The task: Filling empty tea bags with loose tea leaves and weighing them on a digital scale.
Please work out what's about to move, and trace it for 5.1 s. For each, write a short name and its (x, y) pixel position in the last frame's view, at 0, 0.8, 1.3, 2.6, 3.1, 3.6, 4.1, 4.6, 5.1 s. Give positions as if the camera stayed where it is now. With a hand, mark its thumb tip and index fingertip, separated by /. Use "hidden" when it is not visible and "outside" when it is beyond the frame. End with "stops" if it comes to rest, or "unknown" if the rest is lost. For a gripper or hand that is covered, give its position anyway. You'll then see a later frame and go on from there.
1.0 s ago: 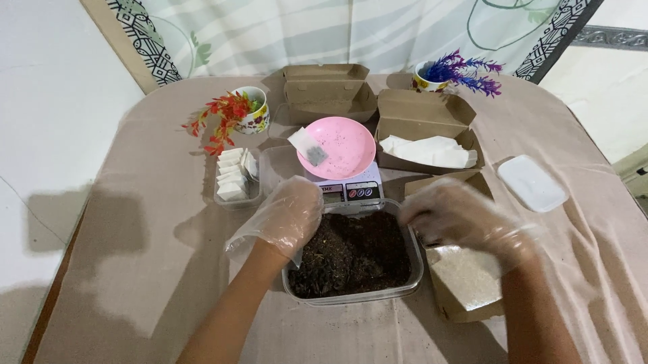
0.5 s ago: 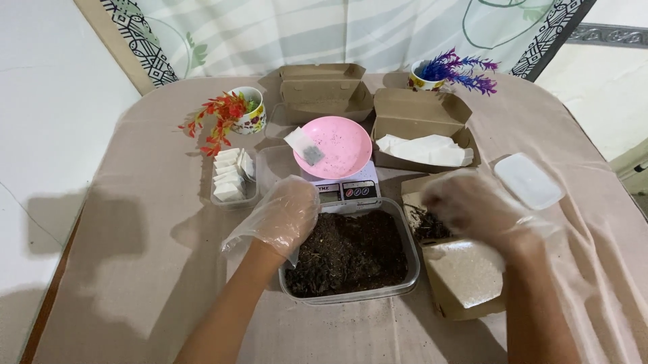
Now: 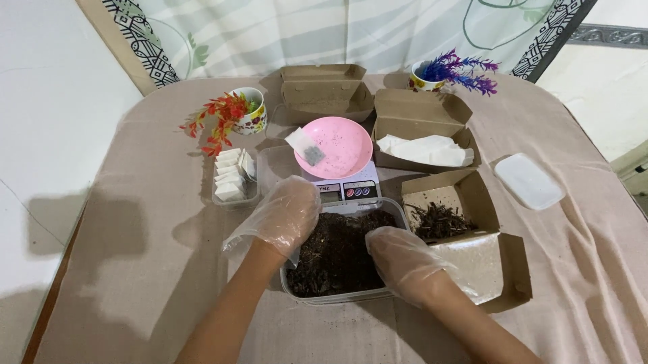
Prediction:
left hand: (286, 190)/(286, 190) (285, 192)/(287, 192) (284, 195)/(288, 194) (290, 198)/(297, 194) (347, 204)/(332, 209) (366, 204)/(357, 207) (354, 198)/(360, 186) (356, 173)/(357, 181) (402, 237)/(393, 235)
right hand: (384, 254)/(383, 266) (369, 253)/(360, 256) (379, 244)/(369, 250) (451, 207)/(446, 211) (411, 184)/(393, 168) (396, 178)/(373, 167) (407, 163)/(361, 162) (380, 197)/(365, 161) (426, 181)/(394, 137)

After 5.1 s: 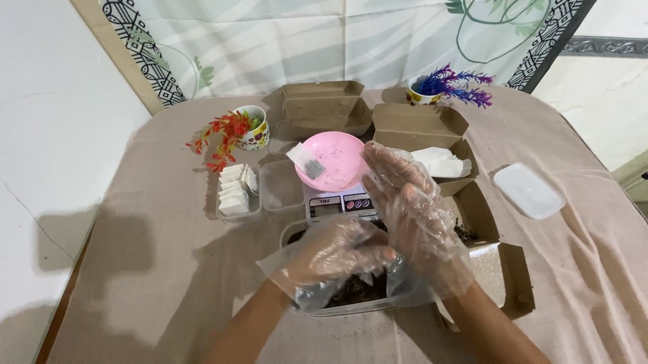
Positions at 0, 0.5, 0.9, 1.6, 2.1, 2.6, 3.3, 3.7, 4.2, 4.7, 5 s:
left hand: (393, 246)/(385, 244) (393, 266)/(383, 273) (315, 213)/(320, 211) (319, 218)/(324, 215) (320, 215)/(325, 213) (320, 218)/(324, 216) (321, 214)/(324, 210) (321, 214)/(322, 211) (321, 214)/(320, 210) (319, 212)/(317, 209) (318, 212)/(315, 209)
right hand: (410, 192)/(381, 150) (370, 195)/(369, 162) (384, 255)/(380, 254) (387, 263)/(378, 262) (365, 268)/(355, 262) (353, 240)/(358, 258) (388, 259)/(379, 261) (374, 254)/(368, 256) (380, 249)/(378, 252) (405, 180)/(399, 186) (418, 173)/(426, 166)

